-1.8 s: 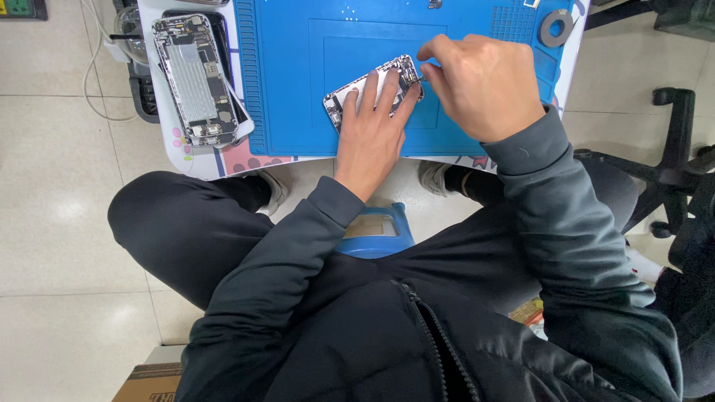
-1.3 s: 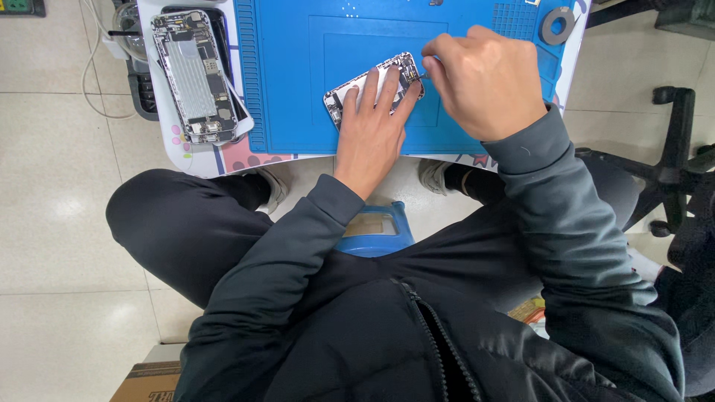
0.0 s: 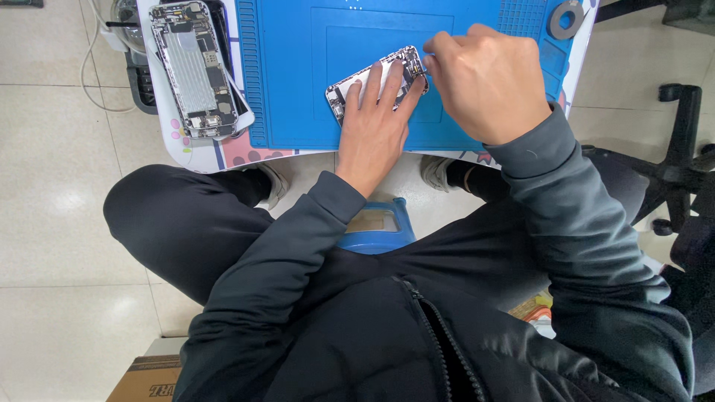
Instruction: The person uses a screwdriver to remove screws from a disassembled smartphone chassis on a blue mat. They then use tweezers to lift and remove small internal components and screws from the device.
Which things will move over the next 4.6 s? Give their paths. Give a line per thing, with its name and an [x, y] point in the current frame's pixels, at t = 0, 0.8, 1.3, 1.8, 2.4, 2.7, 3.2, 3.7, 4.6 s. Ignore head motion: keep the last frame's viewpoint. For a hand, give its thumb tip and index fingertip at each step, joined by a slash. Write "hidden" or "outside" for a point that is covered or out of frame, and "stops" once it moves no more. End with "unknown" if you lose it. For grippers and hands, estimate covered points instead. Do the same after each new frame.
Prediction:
blue precision screwdriver: [429, 70] hidden hidden [431, 68] [476, 79] [544, 74] [567, 62] [537, 66] [575, 47]
left hand: [399, 117]/[420, 77] [395, 114]/[421, 77] [398, 116]/[421, 78] [399, 115]/[421, 78] [408, 113]/[420, 82] [414, 106]/[415, 74] [413, 104]/[418, 73] [409, 103]/[415, 76] [407, 103]/[417, 79]
right hand: [430, 55]/[438, 53] [441, 60]/[446, 83] [432, 60]/[441, 59] [429, 61]/[432, 56] [468, 76]/[470, 63] [542, 75]/[542, 62] [562, 60]/[562, 47] [531, 58]/[529, 60] [556, 32]/[567, 43]

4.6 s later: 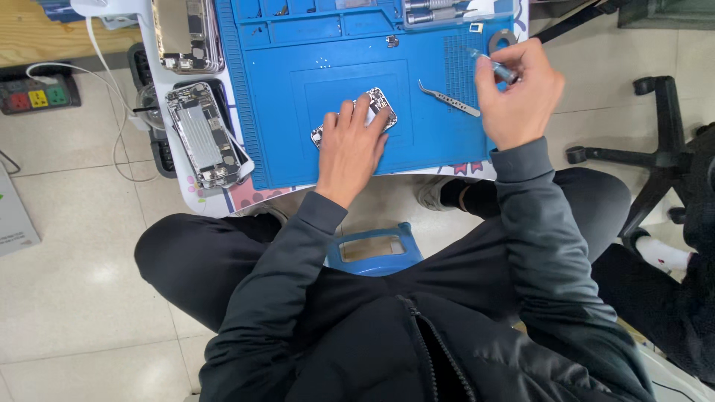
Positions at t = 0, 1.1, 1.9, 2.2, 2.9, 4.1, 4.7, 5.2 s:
open smartphone chassis: [354, 123] [361, 127] [374, 135] stops
blue precision screwdriver: [496, 68] hidden [489, 96] stops
curved metal tweezers: [449, 99] [445, 103] [428, 62] [428, 61] [418, 57] [425, 88] [409, 96] [401, 104]
small black phone component: [392, 41] [392, 41] [392, 41] [392, 41] [388, 42] [396, 79] stops
left hand: [379, 134]/[382, 113] [371, 146]/[352, 116] [360, 127]/[361, 103] [354, 123]/[348, 97] [345, 128]/[346, 95] [367, 117]/[364, 100] stops
right hand: [482, 59]/[493, 66] [444, 108]/[449, 96] [437, 58]/[431, 55] [424, 54]/[419, 49] [420, 56]/[411, 50] [427, 87]/[422, 87] [402, 94]/[402, 85] [391, 102]/[389, 95]

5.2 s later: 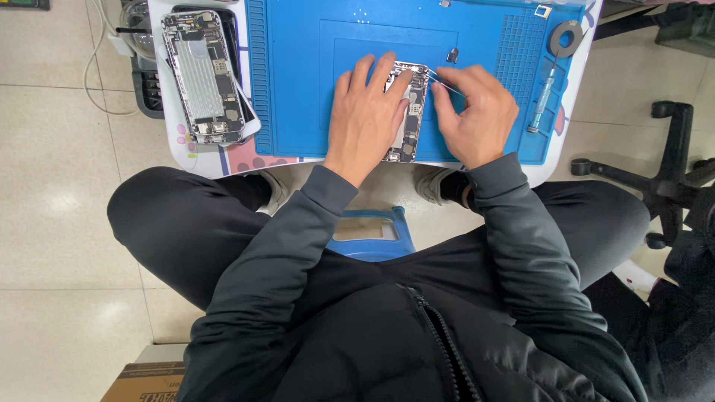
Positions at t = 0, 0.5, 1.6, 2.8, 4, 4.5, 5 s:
curved metal tweezers: [451, 86] [451, 84] [443, 68] hidden [466, 68] [465, 59] [481, 76]
right hand: [438, 81]/[437, 72] [437, 76]/[437, 68] [434, 63]/[431, 58] [448, 43]/[449, 60] [444, 57]/[453, 55] [451, 52]/[458, 55] [461, 38]/[459, 49]

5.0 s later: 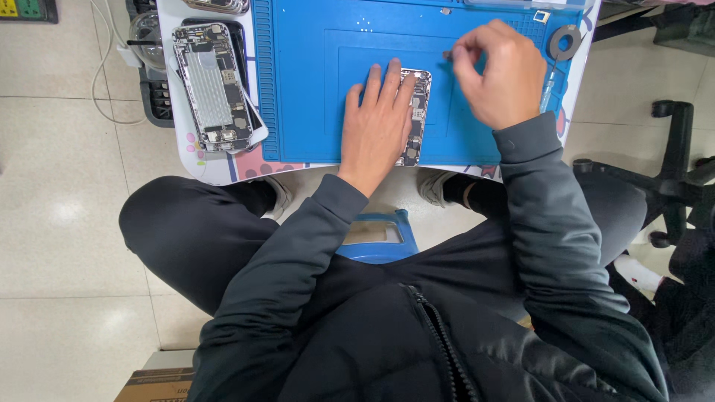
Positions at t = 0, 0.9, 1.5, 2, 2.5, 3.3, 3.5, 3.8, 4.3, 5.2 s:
curved metal tweezers: [481, 76] [509, 96] stops
small black phone component: [448, 55] [423, 75] [425, 74] [425, 74] [421, 74] [421, 76] [421, 77] [421, 77] [419, 76] hidden
left hand: [408, 107]/[411, 75] [405, 107]/[416, 80] [404, 112]/[416, 79] [404, 112]/[416, 78] [403, 110]/[416, 77] [401, 113]/[422, 78] [401, 112]/[421, 79] [403, 117]/[421, 78] [390, 111]/[423, 76] [400, 114]/[421, 74]
right hand: [461, 47]/[459, 58] [428, 70]/[430, 78] [428, 67]/[430, 71] [428, 67]/[429, 70] [423, 68]/[427, 69] [421, 67]/[425, 68] [422, 67]/[425, 69] [421, 68]/[425, 70] [420, 69]/[424, 69] [448, 67]/[443, 65]

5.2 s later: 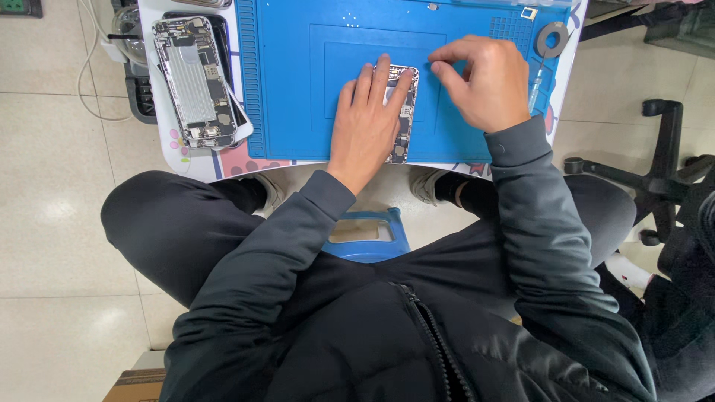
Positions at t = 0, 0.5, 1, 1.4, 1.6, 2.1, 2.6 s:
blue precision screwdriver: [535, 88] [532, 97] [530, 104] [544, 80] [546, 76] [543, 91] hidden
curved metal tweezers: hidden hidden [494, 87] [494, 87] [494, 87] [494, 87] [485, 67]
right hand: [436, 61]/[431, 60] [456, 57]/[457, 61] [532, 94]/[543, 78] [552, 96]/[554, 74] [550, 90]/[557, 69] [544, 87]/[556, 71] [484, 71]/[494, 72]

